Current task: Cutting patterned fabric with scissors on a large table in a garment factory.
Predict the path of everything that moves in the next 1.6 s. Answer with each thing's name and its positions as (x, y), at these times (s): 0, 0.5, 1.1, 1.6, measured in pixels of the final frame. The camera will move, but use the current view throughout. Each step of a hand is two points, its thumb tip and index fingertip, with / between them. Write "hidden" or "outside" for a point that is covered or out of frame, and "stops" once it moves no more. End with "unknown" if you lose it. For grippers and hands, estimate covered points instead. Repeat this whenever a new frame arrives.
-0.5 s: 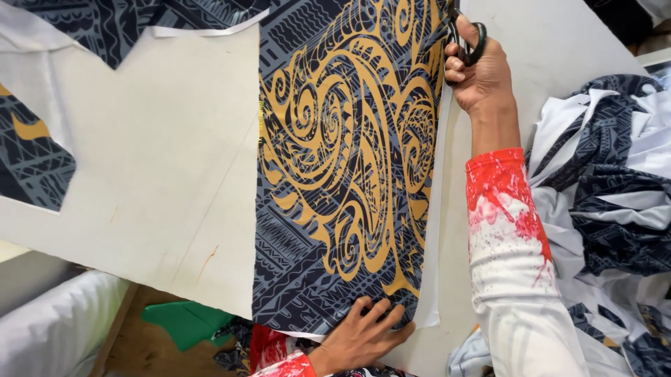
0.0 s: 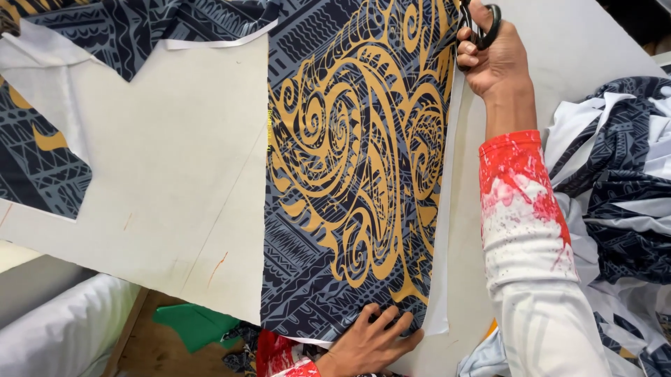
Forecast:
black-handled scissors: (473, 18) (475, 11) (488, 92) (472, 245)
left hand: (402, 348)/(418, 330) (414, 368)/(417, 331) (399, 361)/(427, 341) (380, 359)/(388, 333)
right hand: (475, 1)/(477, 19) outside/(479, 12) (485, 91)/(486, 105) (465, 260)/(473, 238)

